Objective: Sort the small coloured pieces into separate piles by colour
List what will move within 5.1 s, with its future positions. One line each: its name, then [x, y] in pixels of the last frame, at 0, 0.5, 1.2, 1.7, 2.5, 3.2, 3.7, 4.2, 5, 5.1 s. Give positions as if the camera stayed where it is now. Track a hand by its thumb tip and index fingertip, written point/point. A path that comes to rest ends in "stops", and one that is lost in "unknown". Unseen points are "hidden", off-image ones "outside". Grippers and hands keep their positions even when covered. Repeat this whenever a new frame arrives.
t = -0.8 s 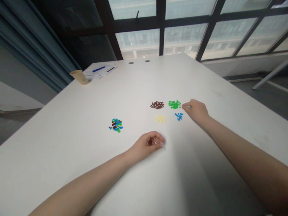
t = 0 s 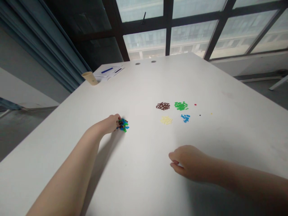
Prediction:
small brown piece: hidden hidden [157, 133] [162, 138] [174, 138] [167, 140] [164, 105] hidden hidden hidden
left hand: [115, 125]/[120, 122] [123, 125]/[126, 125] [157, 135]/[159, 134] [161, 141]/[162, 137] [161, 140]/[163, 142] [165, 143]/[165, 142] [167, 147]/[168, 151] [167, 149]/[168, 152] [118, 120]/[122, 118] [118, 120]/[122, 119]
right hand: [175, 163]/[179, 165] [174, 164]/[179, 166] [174, 164]/[178, 166] [174, 163]/[179, 165] [177, 139]/[176, 139] [171, 143]/[168, 140] [166, 106]/[166, 105] [160, 102]/[158, 102] [168, 150]/[171, 154] [167, 151]/[171, 154]

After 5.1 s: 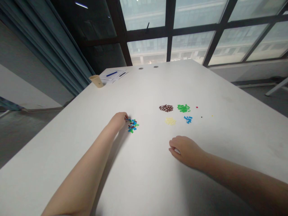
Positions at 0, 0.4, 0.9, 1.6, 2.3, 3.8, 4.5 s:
small blue piece: hidden hidden [169, 136] [170, 138] [187, 118] hidden hidden
left hand: [124, 121]/[128, 120] [126, 124]/[128, 124] [168, 136]/[170, 133] [167, 140]/[164, 138] [171, 143]/[169, 140] [131, 118]/[131, 118] [173, 140]/[172, 142]
right hand: [172, 150]/[176, 153] [171, 149]/[175, 153] [171, 150]/[174, 151] [175, 142]/[173, 140] [190, 118]/[189, 119] [179, 154]/[181, 158] [179, 154]/[180, 156]

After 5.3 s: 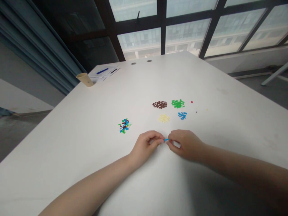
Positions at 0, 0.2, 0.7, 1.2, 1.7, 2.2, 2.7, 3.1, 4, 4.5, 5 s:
small blue piece: [166, 140] [165, 139] [170, 131] [183, 114] hidden hidden hidden hidden hidden hidden hidden
small blue piece: hidden hidden hidden hidden hidden hidden hidden hidden [159, 135] [160, 136] [164, 142]
left hand: [163, 140]/[164, 141] [163, 139]/[164, 140] [165, 142]/[167, 149] [166, 147]/[169, 150] [166, 148]/[169, 151] [116, 119]/[119, 118] [121, 121]/[124, 121] [121, 122]/[123, 122] [160, 135]/[162, 135] [160, 136]/[162, 132] [162, 142]/[164, 138]
right hand: [170, 142]/[172, 145] [171, 140]/[167, 138] [175, 131]/[173, 130] [184, 115]/[184, 116] [183, 116]/[182, 116] [174, 163]/[178, 166] [174, 162]/[177, 165] [174, 162]/[176, 165] [173, 161]/[176, 164] [173, 162]/[176, 164] [169, 145]/[163, 141]

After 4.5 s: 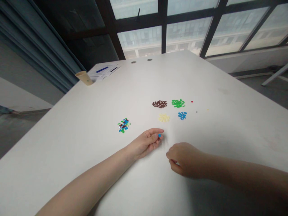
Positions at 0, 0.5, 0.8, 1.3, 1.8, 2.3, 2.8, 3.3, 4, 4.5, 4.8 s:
small blue piece: [160, 136] [164, 142] [173, 123] [187, 116] hidden hidden hidden hidden hidden hidden hidden
left hand: [160, 136]/[162, 132] [162, 142]/[163, 138] [165, 144]/[166, 141] [165, 143]/[166, 142] [166, 143]/[166, 142] [165, 140]/[166, 142] [165, 140]/[166, 143] [165, 140]/[166, 143] [165, 141]/[166, 143] [158, 134]/[159, 136] [117, 122]/[119, 119]
right hand: [173, 162]/[175, 164] [168, 146]/[163, 141] [176, 124]/[174, 124] [188, 116]/[188, 116] [181, 116]/[181, 118] [180, 114]/[179, 117] [180, 115]/[180, 118] [183, 113]/[181, 116] [179, 118]/[180, 121] [187, 127]/[188, 132] [182, 135]/[182, 137]

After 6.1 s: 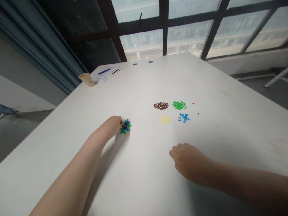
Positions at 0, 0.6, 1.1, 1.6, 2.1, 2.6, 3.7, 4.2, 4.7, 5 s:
small brown piece: hidden hidden hidden hidden hidden [149, 134] [168, 140] [174, 111] [157, 109] hidden
left hand: [120, 126]/[122, 128] [119, 129]/[121, 130] [120, 127]/[121, 129] [120, 128]/[121, 131] [122, 128]/[123, 130] [146, 136]/[150, 136] [165, 142]/[164, 139] [165, 148]/[165, 151] [167, 149]/[167, 151] [166, 149]/[167, 151]
right hand: [179, 161]/[175, 162] [178, 161]/[175, 162] [177, 161]/[174, 162] [177, 161]/[174, 162] [177, 161]/[175, 162] [177, 160]/[175, 162] [173, 140]/[170, 141] [177, 113]/[175, 113] [158, 109]/[158, 110] [161, 109]/[161, 111]

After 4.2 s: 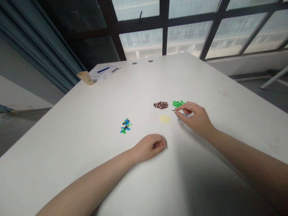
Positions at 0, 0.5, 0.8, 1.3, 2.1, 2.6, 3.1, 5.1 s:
small brown piece: [174, 110] [157, 109] hidden hidden hidden hidden hidden hidden
left hand: [164, 147]/[164, 150] [166, 148]/[166, 150] [166, 148]/[167, 150] [123, 117]/[125, 117] [123, 121]/[124, 123] [163, 137]/[164, 135] [164, 140]/[166, 140] [170, 147]/[173, 149]
right hand: [177, 112]/[175, 113] [158, 108]/[158, 109] [161, 108]/[161, 110] [167, 146]/[170, 151] [167, 167]/[171, 170] [168, 166]/[171, 169] [170, 159]/[173, 160] unknown

